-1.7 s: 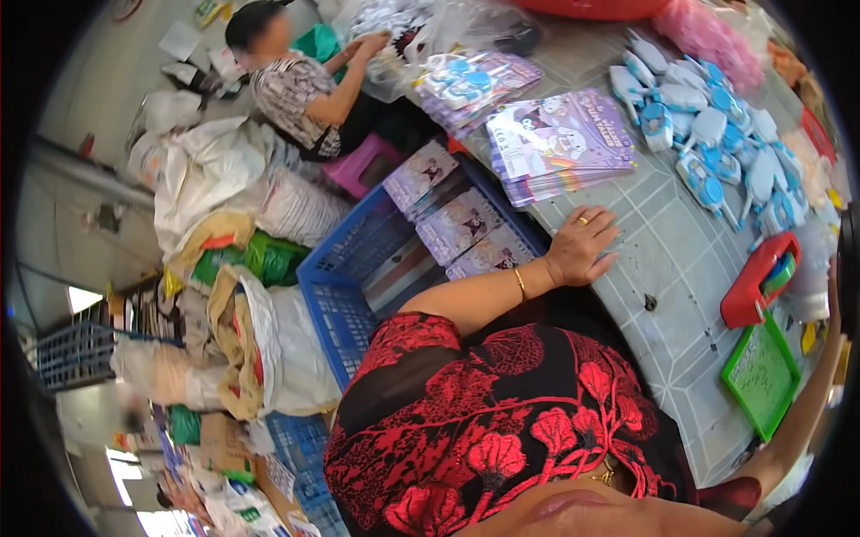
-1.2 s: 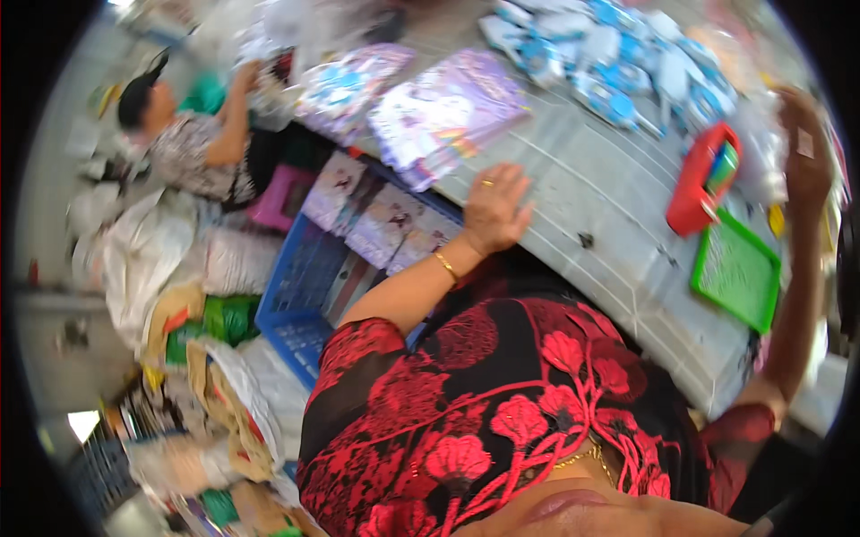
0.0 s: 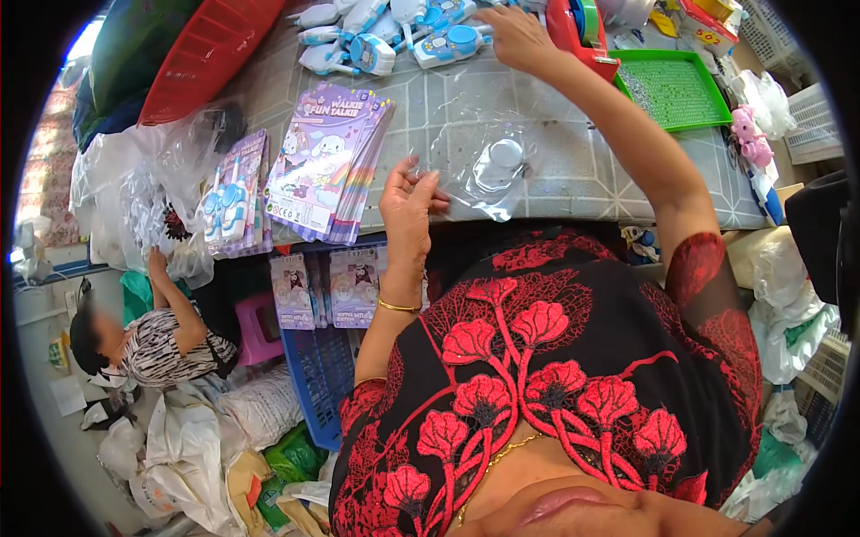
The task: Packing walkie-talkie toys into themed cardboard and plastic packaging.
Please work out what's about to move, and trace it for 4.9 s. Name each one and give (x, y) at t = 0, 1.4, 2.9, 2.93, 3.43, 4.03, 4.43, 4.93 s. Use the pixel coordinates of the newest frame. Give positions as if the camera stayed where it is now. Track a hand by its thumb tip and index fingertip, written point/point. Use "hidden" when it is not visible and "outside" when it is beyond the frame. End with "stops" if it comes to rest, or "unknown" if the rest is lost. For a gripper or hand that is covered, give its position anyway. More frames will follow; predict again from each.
clear plastic blister tray: (486, 168) (483, 171) (460, 178) (460, 178) (455, 164) (451, 166) (445, 155) (444, 139)
white and blue toy walkie-talkie: (449, 47) (449, 145) (418, 141) stops
white and blue toy walkie-talkie: hidden hidden (479, 151) (480, 150) (481, 172) (477, 170) (471, 169) (469, 145)
left hand: (431, 173)/(418, 158) (433, 187)/(416, 162) (456, 177)/(442, 146) (458, 178)/(441, 148) (491, 205)/(457, 177) (462, 186)/(451, 173) (510, 217)/(468, 169) (501, 210)/(459, 166)
right hand: (489, 38)/(485, 26) (438, 17)/outside (528, 128)/(499, 111) (527, 126)/(500, 110) (518, 129)/(492, 103) (497, 157)/(478, 130) (485, 153)/(470, 132) (489, 22)/(489, 8)

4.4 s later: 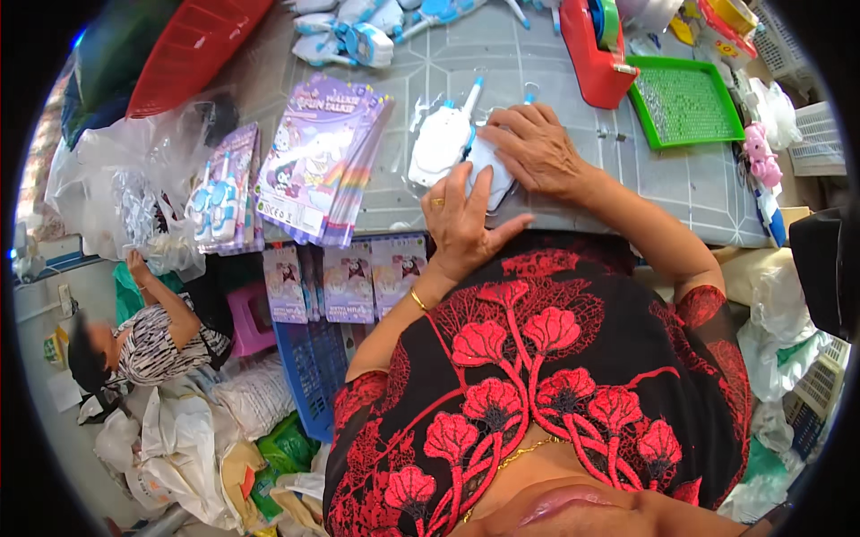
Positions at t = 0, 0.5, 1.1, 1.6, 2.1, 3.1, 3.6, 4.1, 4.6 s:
clear plastic blister tray: (464, 154) (464, 138) (473, 146) (483, 142) (469, 156) (445, 182) (437, 174) (442, 177) (444, 169)
white and blue toy walkie-talkie: (439, 142) (439, 142) (439, 142) (439, 142) (436, 149) (430, 160) (415, 144) (417, 141) (421, 139)
white and blue toy walkie-talkie: (489, 169) (489, 145) (506, 150) (511, 152) (475, 170) (418, 201) (412, 192) stops
purple cartoon backing card: (312, 154) (312, 154) (315, 158) (319, 146) (530, 169) (596, 179) (591, 175) (612, 180) (604, 179)
left hand: (526, 219)/(488, 170) (518, 212)/(479, 167) (534, 216)/(494, 177) (526, 216)/(495, 203) (417, 213)/(411, 203) (493, 115)/(498, 102) (509, 230)/(500, 204) (503, 219)/(507, 206) (507, 227)/(505, 214)
right hand: (504, 153)/(489, 131) (509, 18)/(509, 3) (376, 81)/(383, 66) (361, 71)/(374, 53) (673, 148)/(649, 126) (686, 218)/(686, 194) (676, 206)/(679, 185) (690, 216)/(699, 198) (677, 222)/(689, 201)

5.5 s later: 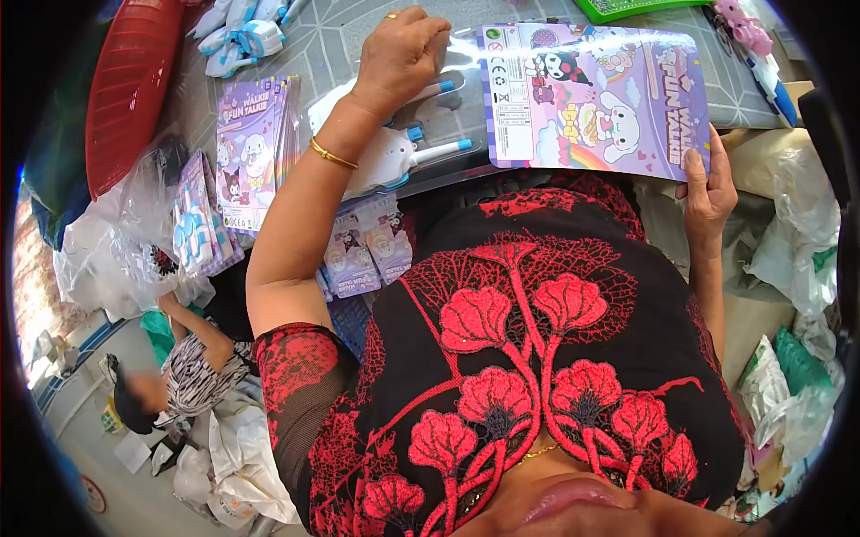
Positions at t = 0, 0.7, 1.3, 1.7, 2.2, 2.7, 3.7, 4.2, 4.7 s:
clear plastic blister tray: (410, 121) (415, 120) (418, 113) (430, 109) (402, 120) (378, 134) (379, 155) (396, 167) (395, 171)
white and blue toy walkie-talkie: (336, 107) (336, 110) (340, 109) (349, 106) (382, 98) (351, 110) (351, 125) hidden hidden
white and blue toy walkie-talkie: (378, 158) (384, 156) (397, 152) (407, 149) (387, 157) (388, 164) (393, 169) hidden hidden
purple cartoon backing card: (595, 98) (591, 77) (589, 53) (574, 50) (567, 56) (524, 63) (485, 63) stops
left hand: (447, 36)/(453, 28) (448, 37)/(441, 20) (457, 25)/(460, 7) (459, 15)/outside (396, 20)/outside (369, 141)/(311, 103) (344, 127)/(316, 118) (353, 116)/(323, 109) (351, 120)/(304, 117)
right hand: (691, 152)/(703, 123) (708, 119)/(705, 88) (701, 75)/(687, 45) (684, 60)/(668, 38) (658, 51)/(650, 40) (620, 53)/(611, 37) (563, 31)/(561, 7) (564, 33)/outside (563, 30)/outside

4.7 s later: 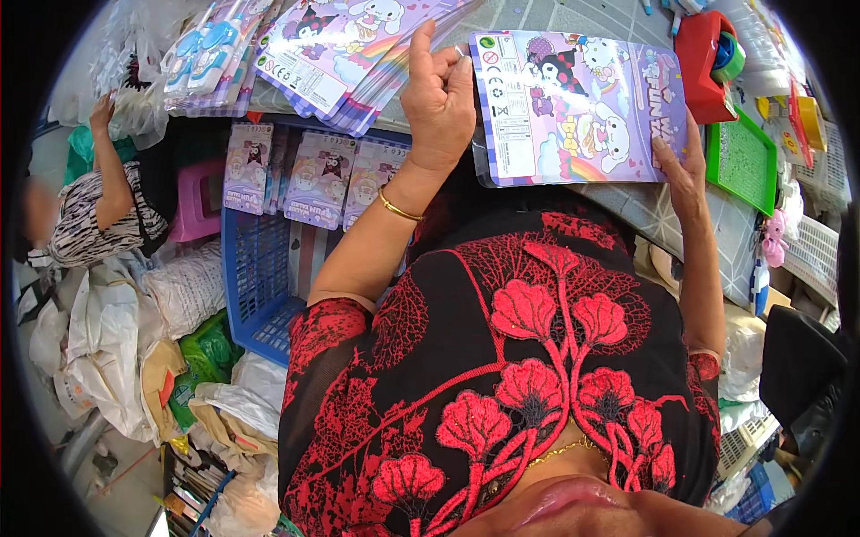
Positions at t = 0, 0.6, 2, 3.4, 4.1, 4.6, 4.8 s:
left hand: (469, 63)/(435, 26) (474, 66)/(434, 26) (483, 160)/(488, 143) (508, 163)/(488, 146) (502, 147)/(486, 124) (499, 145)/(486, 115) (474, 71)/(449, 29)
right hand: (657, 137)/(673, 103) (663, 129)/(659, 107) (662, 120)/(656, 116) (669, 132)/(663, 126) (672, 134)/(664, 129) (670, 137)/(663, 133) (665, 136)/(658, 133)

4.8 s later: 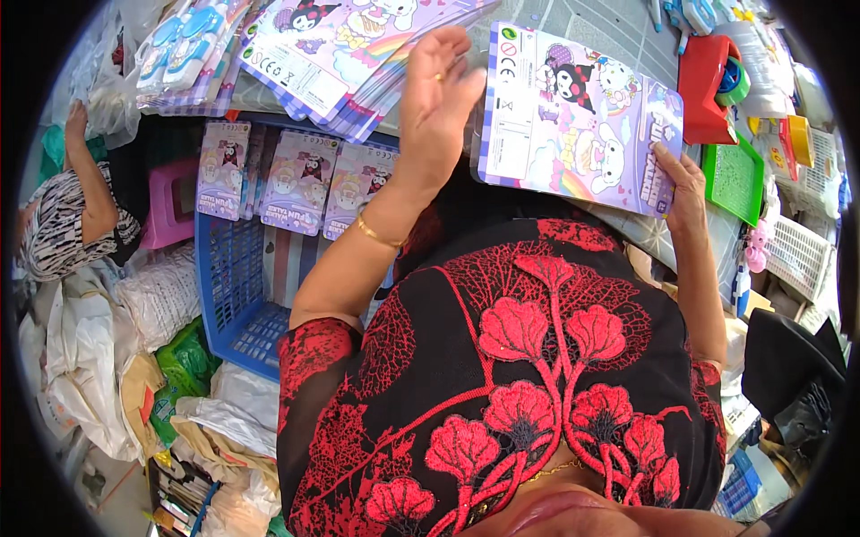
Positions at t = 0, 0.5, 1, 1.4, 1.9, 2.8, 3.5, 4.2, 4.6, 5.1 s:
left hand: (485, 76)/(460, 29) (514, 84)/(474, 17) (505, 70)/(472, 17) (495, 58)/(461, 12) (481, 58)/(474, 14) (480, 44)/outside (491, 44)/outside (515, 63)/outside (520, 64)/outside (509, 58)/(486, 11)
right hand: (659, 148)/(652, 144) (659, 151)/(651, 143) (661, 151)/(653, 145) (661, 152)/(653, 146) (656, 151)/(649, 144) (653, 152)/(646, 149) (659, 152)/(653, 147) (660, 145)/(653, 140) (659, 142)/(652, 137) (660, 126)/(649, 129)

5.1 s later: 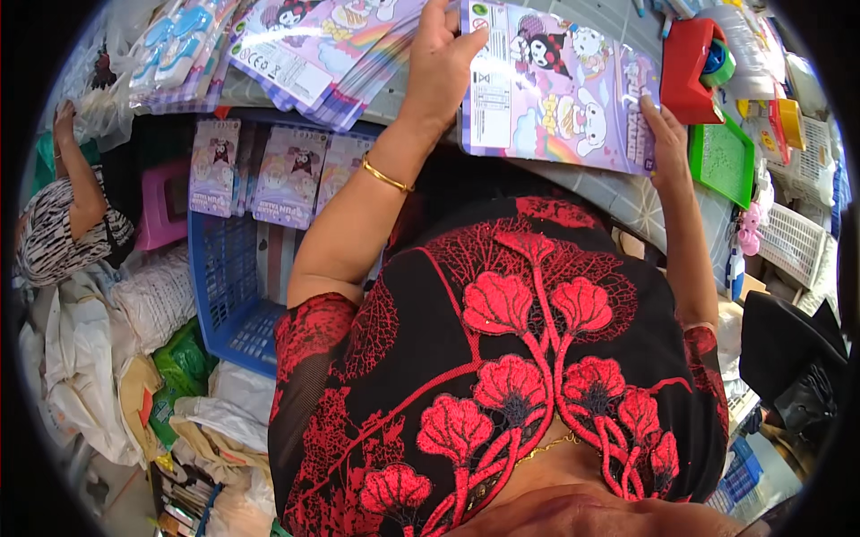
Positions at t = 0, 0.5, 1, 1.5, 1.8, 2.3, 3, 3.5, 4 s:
purple cartoon backing card: (560, 87) (552, 90) (543, 86) (535, 91) (540, 85) (535, 71) (535, 56) (522, 61) hidden
left hand: (482, 37)/outside (474, 27)/outside (441, 17)/outside outside (458, 23)/outside (461, 92)/(427, 48) (481, 70)/(460, 27) (493, 76)/(470, 22) unknown
right hand: (643, 100)/(633, 104) (634, 97)/(633, 84) (582, 123)/(586, 61) (543, 125)/(506, 66) (519, 115)/(486, 62) (580, 118)/(595, 89) (584, 84)/(592, 60) (598, 94)/(596, 71) (689, 81)/(678, 73)

